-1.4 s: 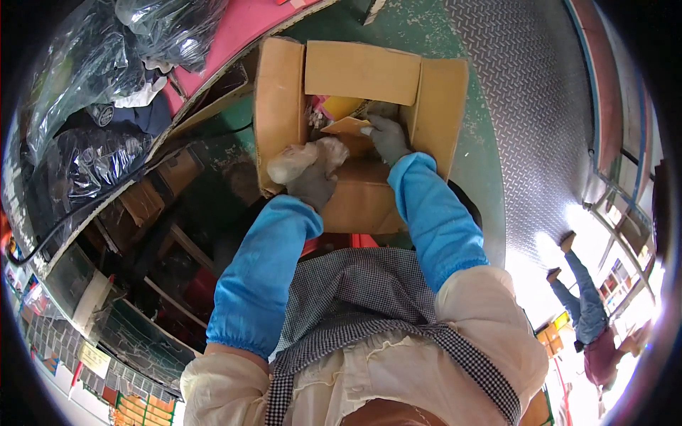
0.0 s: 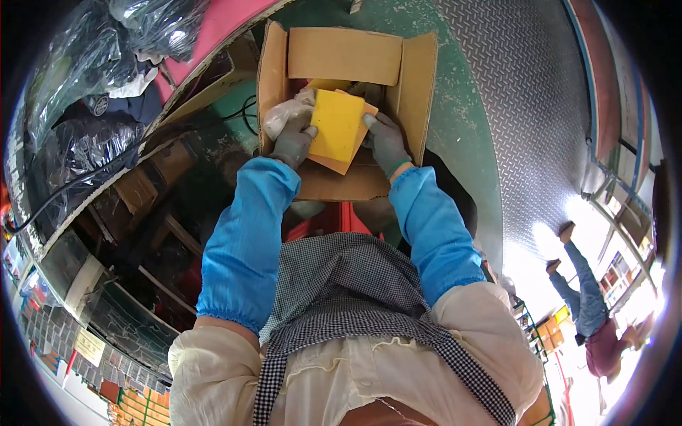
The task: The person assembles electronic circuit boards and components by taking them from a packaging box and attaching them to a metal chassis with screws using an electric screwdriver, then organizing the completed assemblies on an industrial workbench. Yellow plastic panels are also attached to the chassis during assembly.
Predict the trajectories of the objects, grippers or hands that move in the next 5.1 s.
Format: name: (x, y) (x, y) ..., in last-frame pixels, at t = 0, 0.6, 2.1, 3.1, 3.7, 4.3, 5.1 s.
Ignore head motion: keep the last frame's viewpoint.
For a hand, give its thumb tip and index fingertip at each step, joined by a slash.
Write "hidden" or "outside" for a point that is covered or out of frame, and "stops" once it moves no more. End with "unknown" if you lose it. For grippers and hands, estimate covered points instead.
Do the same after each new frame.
small clear plastic bag of parts: (286, 113) (288, 79) hidden hidden hidden hidden hidden
wide yellow plastic panel: (336, 125) (343, 92) stops
stack of orange panels: (346, 144) (370, 126) (191, 386) (191, 395) (193, 380) (206, 371) (186, 379)
narrow yellow-orange panel: hidden hidden hidden hidden hidden (187, 337) (133, 241)
left hand: (315, 128)/(312, 116) (322, 77)/(312, 77) (218, 412)/(201, 352) (203, 414)/(204, 370) (215, 408)/(212, 359) (219, 401)/(205, 344) (192, 393)/(208, 365)
right hand: (369, 115)/(361, 113) (403, 124)/(398, 119) (207, 419)/(151, 352) outside/(160, 363) (197, 394)/(139, 357) (197, 382)/(156, 343) (149, 277)/(153, 245)

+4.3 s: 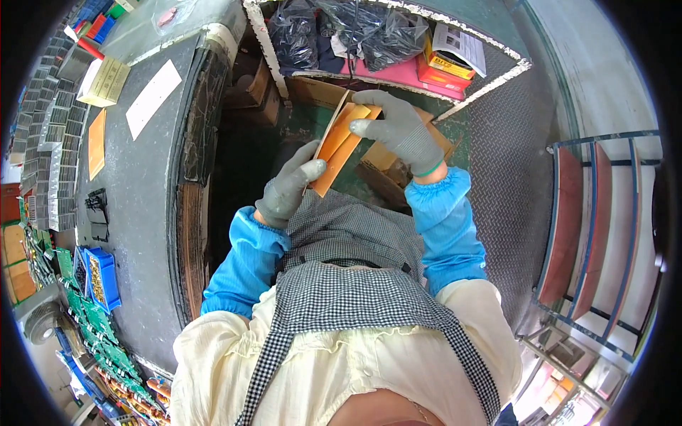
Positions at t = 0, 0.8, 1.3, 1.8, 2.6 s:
brown cardboard box: (403, 165) (403, 165) (403, 165) (403, 165) (398, 150)
stack of orange panels: (339, 144) (276, 146) (80, 148) (96, 138) hidden
narrow yellow-orange panel: (350, 122) (371, 80) (371, 128) (397, 178) (392, 165)
left hand: (324, 166)/(329, 146) (242, 167)/(302, 162) (103, 158)/(92, 158) (87, 122)/(80, 114) (384, 189)/(386, 179)
right hand: (354, 129)/(358, 97) (413, 88)/(408, 89) (396, 140)/(391, 142) (404, 189)/(403, 191) (395, 190)/(395, 190)

